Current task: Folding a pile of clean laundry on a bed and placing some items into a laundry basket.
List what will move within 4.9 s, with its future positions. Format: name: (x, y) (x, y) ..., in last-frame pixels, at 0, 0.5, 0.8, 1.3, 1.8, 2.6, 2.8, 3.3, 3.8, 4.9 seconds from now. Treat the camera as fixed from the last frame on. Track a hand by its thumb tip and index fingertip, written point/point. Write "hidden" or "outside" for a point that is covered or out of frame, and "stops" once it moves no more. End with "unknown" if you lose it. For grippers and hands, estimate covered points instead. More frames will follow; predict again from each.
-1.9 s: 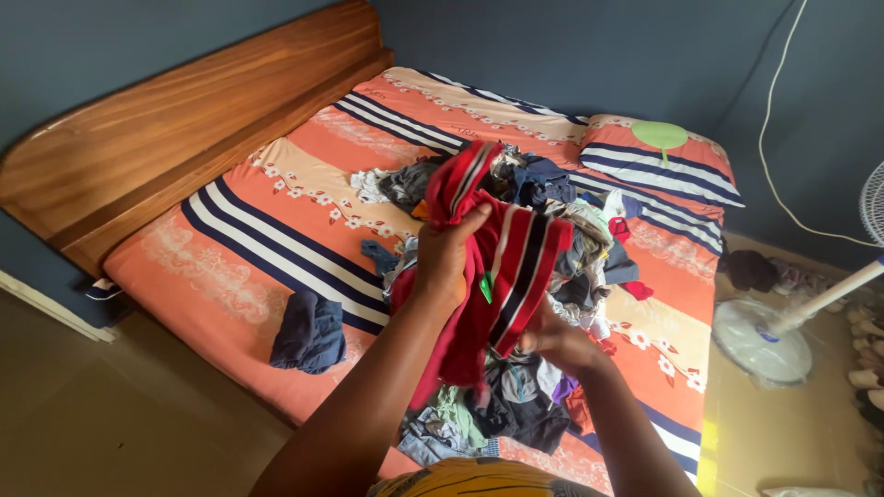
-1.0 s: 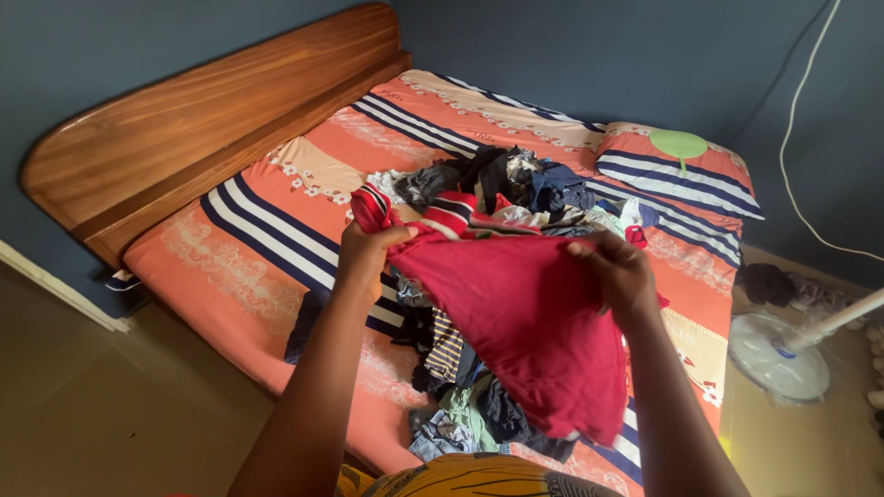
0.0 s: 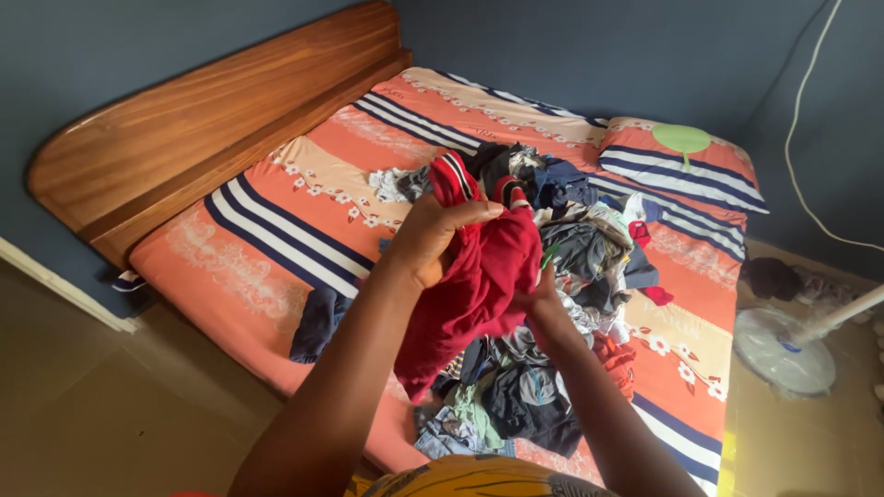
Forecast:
red polo shirt with striped trim: (477, 276) (485, 324) (507, 296) (493, 277) (519, 278) (508, 254) (511, 265) (505, 300) (530, 261) (486, 284)
left hand: (488, 208)/(494, 204) (405, 281)/(416, 251) (468, 296)/(463, 281) (450, 228)/(434, 227) (394, 236)/(391, 246) (539, 214)/(520, 216) (515, 224)/(516, 212) (491, 266)/(484, 242) (514, 207)/(491, 218) (386, 161)/(464, 162)
right hand: (500, 303)/(527, 248) (545, 242)/(542, 211) (543, 240)/(529, 198) (604, 228)/(608, 231) (624, 230)/(615, 221) (537, 185)/(536, 185) (542, 170)/(546, 160) (537, 263)/(527, 228) (545, 195)/(552, 191) (519, 233)/(513, 199)

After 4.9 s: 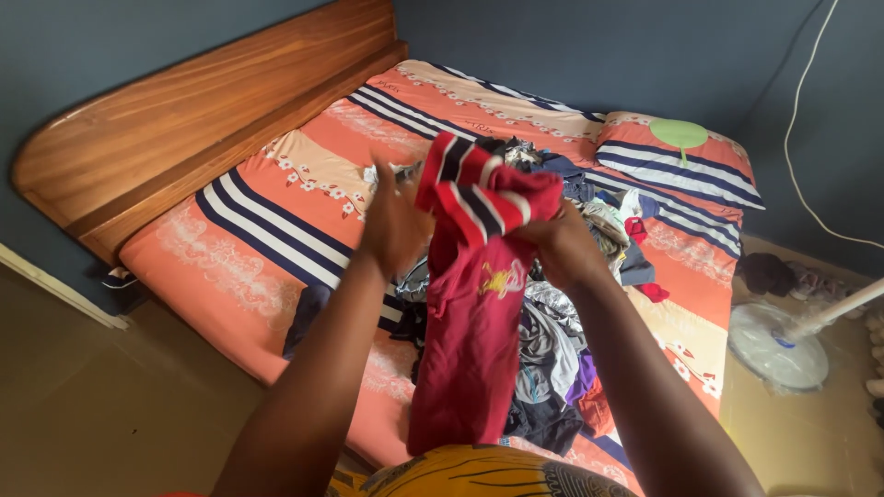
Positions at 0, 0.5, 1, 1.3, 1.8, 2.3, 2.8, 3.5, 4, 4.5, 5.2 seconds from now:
red polo shirt with striped trim: (477, 283) (494, 308) (482, 324) (504, 293) (487, 240) (445, 264) (423, 302) (386, 305) (366, 329) (326, 313) (339, 302)
folded dark navy garment: (305, 318) (305, 318) (305, 318) (305, 318) (305, 318) (305, 318) (305, 318) (305, 318) (311, 321) (286, 311) (270, 312)
left hand: (374, 155)/(456, 158) (477, 292)/(497, 270) (467, 269)/(478, 253) (443, 237)/(444, 247) (474, 233)/(481, 233) (438, 253)/(421, 247) (389, 260)/(415, 271) (296, 340)/(284, 352) (326, 327)/(293, 337) (293, 313)/(292, 319) (315, 309)/(288, 297)
right hand: (511, 231)/(506, 197) (506, 226)/(518, 201) (503, 297)/(488, 296) (511, 274)/(504, 273) (507, 244)/(488, 230) (501, 245)/(526, 230) (459, 264)/(437, 275) (396, 289)/(393, 291) (375, 315)/(375, 321) (320, 311)/(328, 306) (316, 319)/(322, 293)

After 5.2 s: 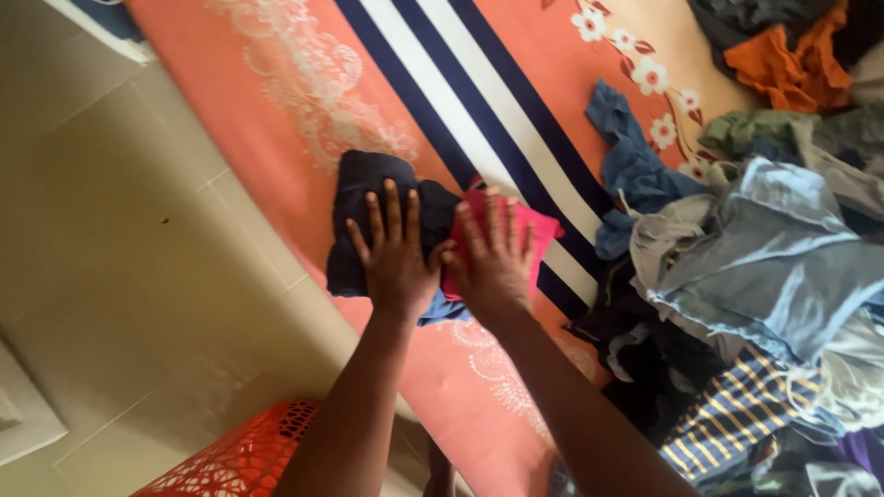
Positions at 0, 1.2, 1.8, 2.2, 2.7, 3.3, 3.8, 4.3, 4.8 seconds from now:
red polo shirt with striped trim: (508, 242) (520, 274) stops
light blue denim shorts: (780, 262) (784, 269) hidden outside outside hidden hidden hidden hidden
folded dark navy garment: (370, 221) (375, 242) stops
left hand: (458, 242)/(411, 192) (516, 298)/(485, 243) outside outside unknown
right hand: (451, 251)/(476, 202) (864, 267)/(860, 281) unknown

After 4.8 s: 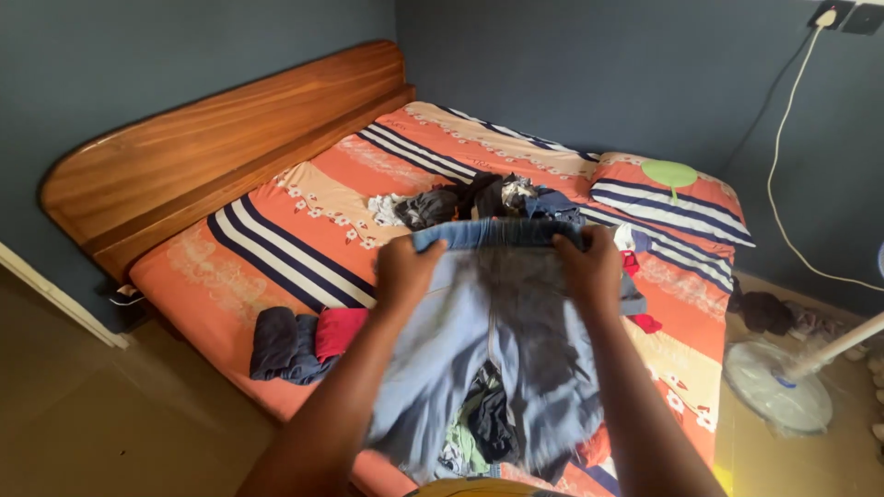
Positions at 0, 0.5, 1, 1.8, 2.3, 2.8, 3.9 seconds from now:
light blue denim shorts: (490, 331) (490, 291) (494, 354) (527, 321) (538, 375) (521, 379) (551, 317)
left hand: (450, 246)/(434, 257) (509, 242)/(498, 231) (497, 272)/(500, 220) (520, 323)/(532, 306) (518, 330)/(537, 311) (509, 334)/(517, 309) (545, 334)/(554, 316)
right hand: (555, 238)/(575, 238) (531, 225)/(506, 233) (501, 263)/(485, 229) (551, 203)/(588, 205) (533, 345)/(520, 278) (561, 348)/(539, 326) (563, 294)/(585, 268)

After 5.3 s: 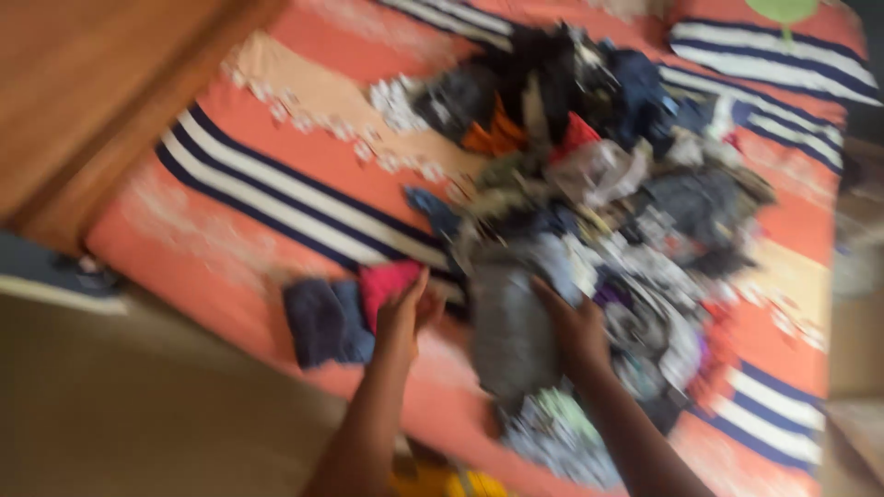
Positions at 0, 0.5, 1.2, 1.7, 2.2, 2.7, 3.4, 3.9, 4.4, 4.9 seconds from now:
light blue denim shorts: (514, 324) (461, 281) (378, 268) (381, 266) (381, 277) stops
dark gray printed T-shirt: (691, 214) (691, 214) (691, 214) (691, 214) (679, 214) (659, 260) (804, 417) outside (819, 406) (829, 388)
left hand: (422, 277)/(429, 285) (349, 286)/(354, 288) (405, 287)/(385, 265) (406, 286)/(385, 262) (520, 260)/(506, 212) (662, 304)/(697, 251) outside outside outside outside
right hand: (539, 285)/(544, 299) (469, 261)/(479, 270) (416, 284)/(417, 273) (644, 198)/(631, 190) (697, 216)/(709, 213) (651, 291)/(655, 283) outside outside outside outside

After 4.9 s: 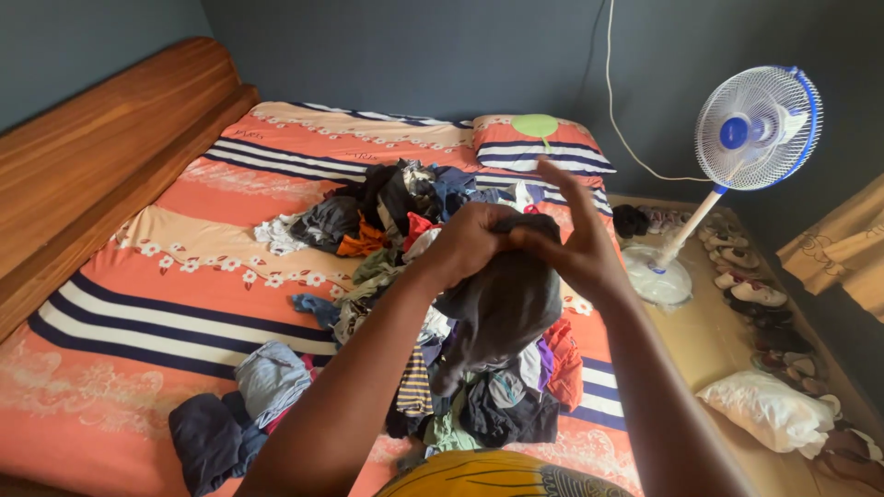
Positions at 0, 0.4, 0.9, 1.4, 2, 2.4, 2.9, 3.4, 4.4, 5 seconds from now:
dark gray printed T-shirt: (504, 297) (503, 316) (483, 266) (477, 318) (497, 309) (505, 324) (551, 268) (498, 290) (359, 369) (275, 381)
left hand: (530, 239)/(533, 232) (476, 251)/(467, 239) (525, 236)/(507, 226) (480, 237)/(494, 209) (489, 267)/(509, 266) (482, 255)/(495, 258) (485, 271)/(488, 287) (497, 296)/(498, 295) (313, 377)/(310, 400) (249, 392)/(243, 396)
right hand: (517, 235)/(540, 165) (524, 233)/(538, 221) (540, 173)/(515, 184) (514, 243)/(510, 224) (559, 241)/(505, 250) (517, 306)/(501, 291) (571, 254)/(555, 244) (516, 305)/(499, 300) (360, 364)/(359, 358) (277, 376)/(284, 375)

